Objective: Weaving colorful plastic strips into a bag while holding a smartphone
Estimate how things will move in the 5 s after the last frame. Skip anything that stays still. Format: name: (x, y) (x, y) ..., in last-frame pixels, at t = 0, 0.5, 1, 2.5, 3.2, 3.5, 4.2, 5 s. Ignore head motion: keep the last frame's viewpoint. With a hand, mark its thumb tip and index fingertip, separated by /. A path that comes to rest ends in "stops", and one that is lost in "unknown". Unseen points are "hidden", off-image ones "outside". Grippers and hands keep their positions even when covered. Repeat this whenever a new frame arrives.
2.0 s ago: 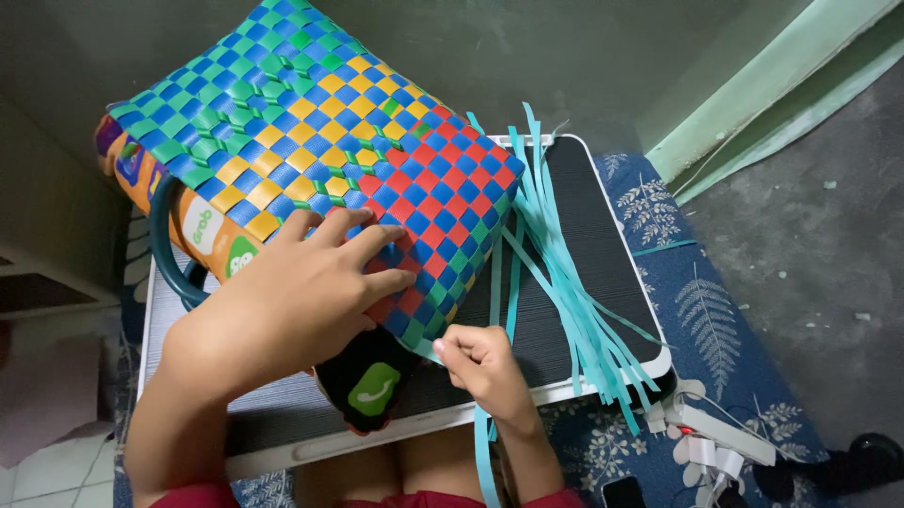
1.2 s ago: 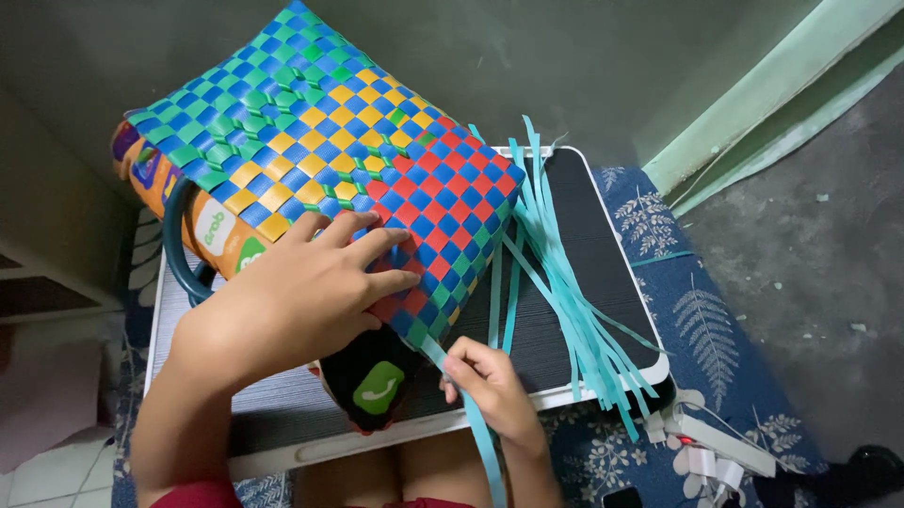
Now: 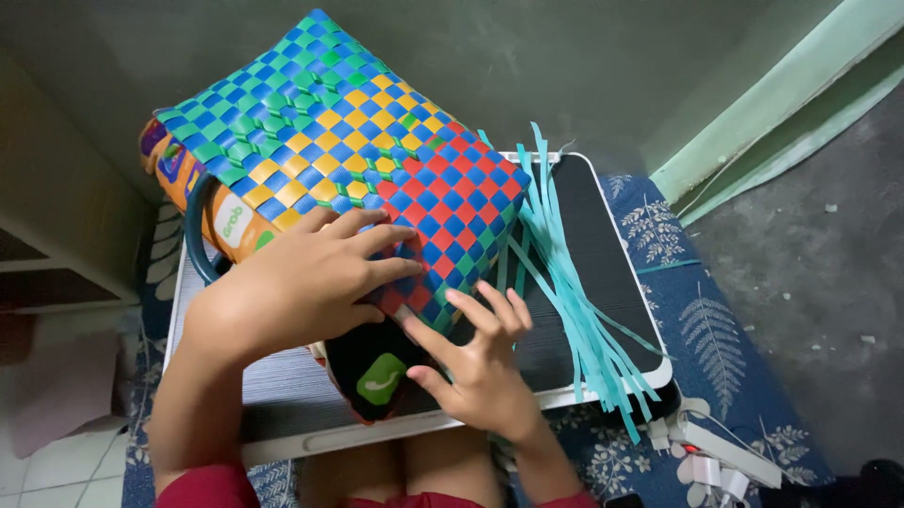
turquoise plastic strip: (404, 315) (414, 330) (385, 291) (480, 410) (455, 367) (448, 363) (446, 358) (429, 355)
left hand: (380, 311)/(416, 269) (251, 120)/(241, 104) (259, 124)/(243, 101) (252, 130)/(235, 104) (258, 127)/(241, 102) (260, 129)/(245, 107) (258, 126)/(242, 102) (254, 129)/(237, 103)
right hand: (409, 370)/(406, 323) (402, 364)/(401, 316) (413, 368)/(404, 318) (379, 336)/(358, 289) (362, 304)/(331, 192) (367, 295)/(329, 194) (347, 298)/(341, 173) (353, 287)/(351, 232)

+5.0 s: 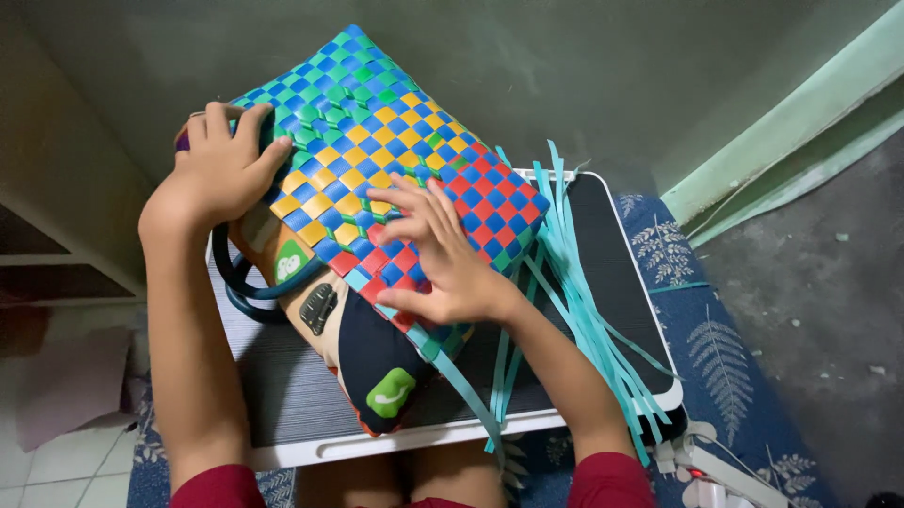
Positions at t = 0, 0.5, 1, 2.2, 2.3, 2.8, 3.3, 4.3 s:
turquoise plastic strip: (446, 367) (439, 363) (432, 356) (430, 354) (431, 357) (427, 355) (424, 350) (418, 359)
right hand: (375, 297)/(376, 242) (359, 328)/(353, 293) (379, 338)/(367, 293) (344, 320)/(334, 264) (329, 316)/(331, 260) (325, 305)/(319, 257) (323, 300)/(312, 247) (312, 313)/(302, 254)

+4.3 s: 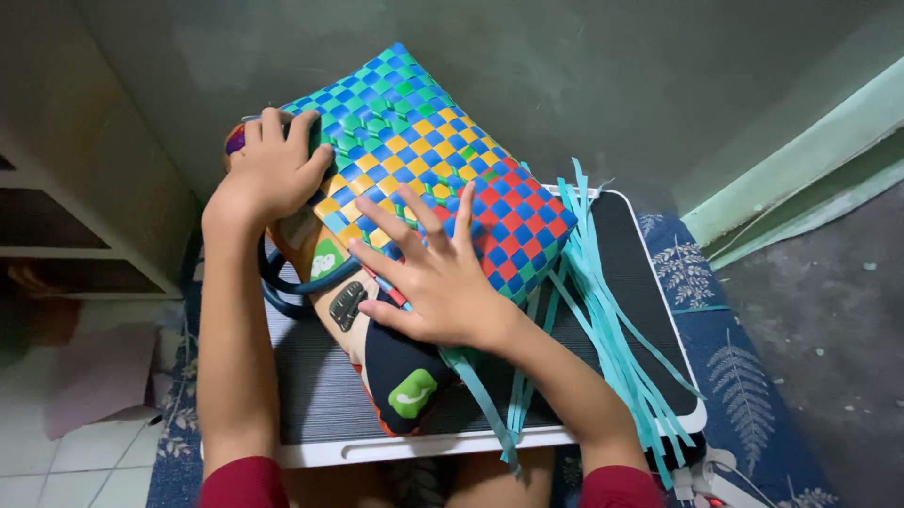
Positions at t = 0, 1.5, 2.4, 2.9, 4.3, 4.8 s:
turquoise plastic strip: (455, 358) (459, 316) (465, 318) (463, 314) stops
left hand: (327, 145)/(314, 117) (280, 123)/(257, 141) (277, 127)/(249, 155) stops
right hand: (357, 309)/(350, 252) (375, 296)/(367, 277) (354, 314)/(329, 260) (373, 293)/(355, 269) (353, 267)/(331, 244) (322, 282)/(325, 241)

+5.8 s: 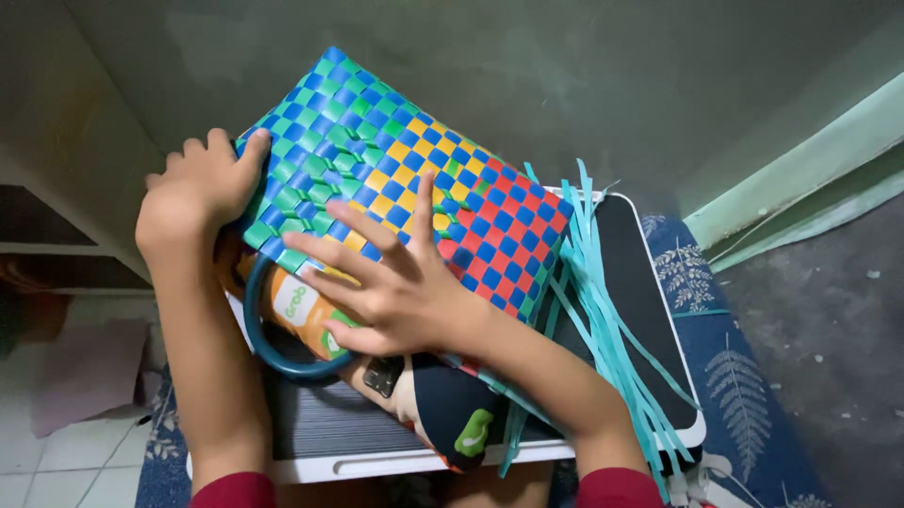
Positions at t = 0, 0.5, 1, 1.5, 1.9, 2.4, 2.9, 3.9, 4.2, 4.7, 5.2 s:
multicolored woven bag stuffed with a cushion: (395, 206) (403, 209) (407, 213) (409, 211) (413, 209) (414, 211) stops
turquoise plastic strip: (452, 358) (464, 346) (437, 323) (437, 326) (436, 331) (446, 337) (437, 328) (381, 294) (381, 296) (398, 307) (425, 319)
left hand: (262, 131)/(226, 152) (263, 132)/(226, 148) (265, 133)/(229, 156) (263, 134)/(227, 151) (265, 136)/(227, 153) (264, 135)/(228, 152) (261, 140)/(224, 158) (251, 148)/(221, 175) (248, 152)/(230, 168) (218, 151)/(261, 185) (219, 148)/(259, 180)
right hand: (317, 317)/(307, 274) (325, 312)/(293, 266) (284, 297)/(273, 253) (282, 289)/(286, 252) (279, 292)/(292, 256) (267, 310)/(279, 275) (280, 292)/(296, 263) (245, 268)/(237, 238) (237, 271)/(236, 237) (242, 287)/(238, 245) (234, 303)/(266, 236)

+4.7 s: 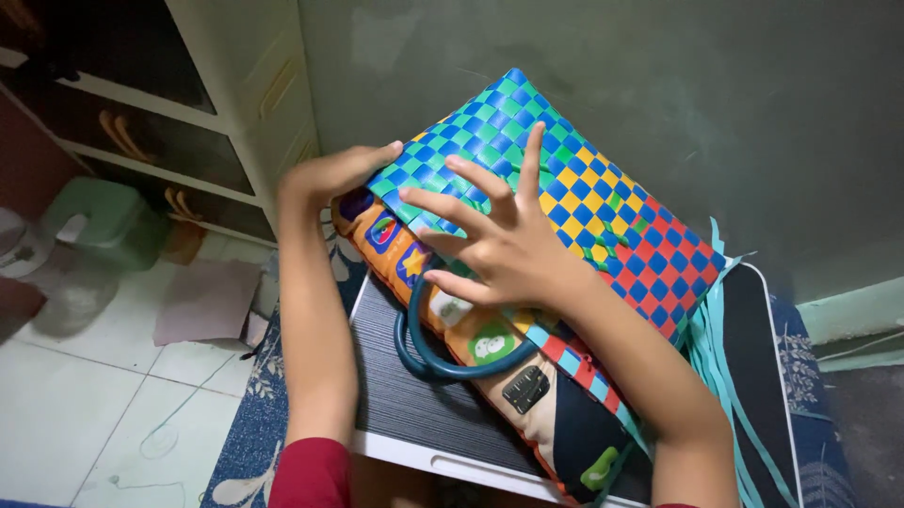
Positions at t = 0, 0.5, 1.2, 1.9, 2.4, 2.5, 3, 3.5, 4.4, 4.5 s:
multicolored woven bag stuffed with a cushion: (544, 237) (548, 243) (548, 235) (544, 241) (549, 241) (550, 241) (548, 244) (546, 241) (563, 279) (563, 279)
turquoise plastic strip: (530, 327) (546, 345) (534, 337) (505, 307) (506, 309) (505, 309) (505, 307) (505, 310) (506, 285) (506, 285)
left hand: (403, 144)/(419, 179) (405, 142)/(420, 175) (404, 140)/(414, 178) (399, 150)/(410, 168) (402, 146)/(417, 173) (402, 147)/(415, 173) (401, 145)/(408, 170) (385, 113)/(397, 210) (415, 251)/(407, 214) (482, 329)/(480, 269)
right hand: (417, 275)/(417, 236) (396, 285)/(433, 231) (412, 273)/(419, 230) (390, 254)/(389, 208) (391, 248)/(392, 205) (393, 241)/(400, 211) (422, 222)/(415, 219) (404, 232)/(408, 219) (717, 454)/(722, 398) (716, 485)/(721, 422)

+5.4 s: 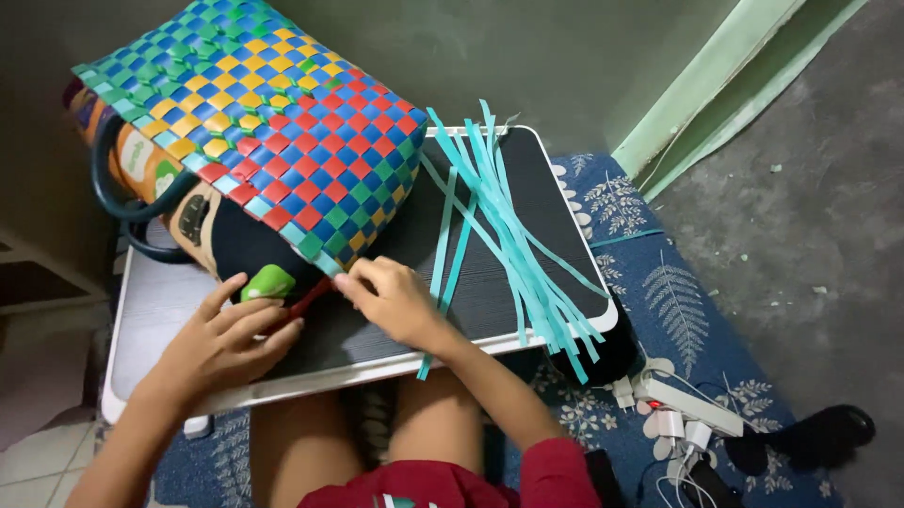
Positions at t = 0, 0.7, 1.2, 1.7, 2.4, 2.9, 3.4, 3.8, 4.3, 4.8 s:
multicolored woven bag stuffed with a cushion: (261, 134) (252, 162) (259, 164) (251, 119) (255, 142) (270, 160) (259, 134) (259, 137) (253, 148) (256, 151)
left hand: (283, 339)/(304, 323) (304, 304)/(289, 330) (279, 311)/(265, 327) (367, 243)/(349, 223) (96, 68)/(103, 101) (136, 75)/(140, 87) (178, 121)/(159, 82) (199, 138)/(140, 145) (189, 153)/(147, 146) (166, 179)/(202, 155)
right hand: (339, 279)/(351, 290) outside unknown

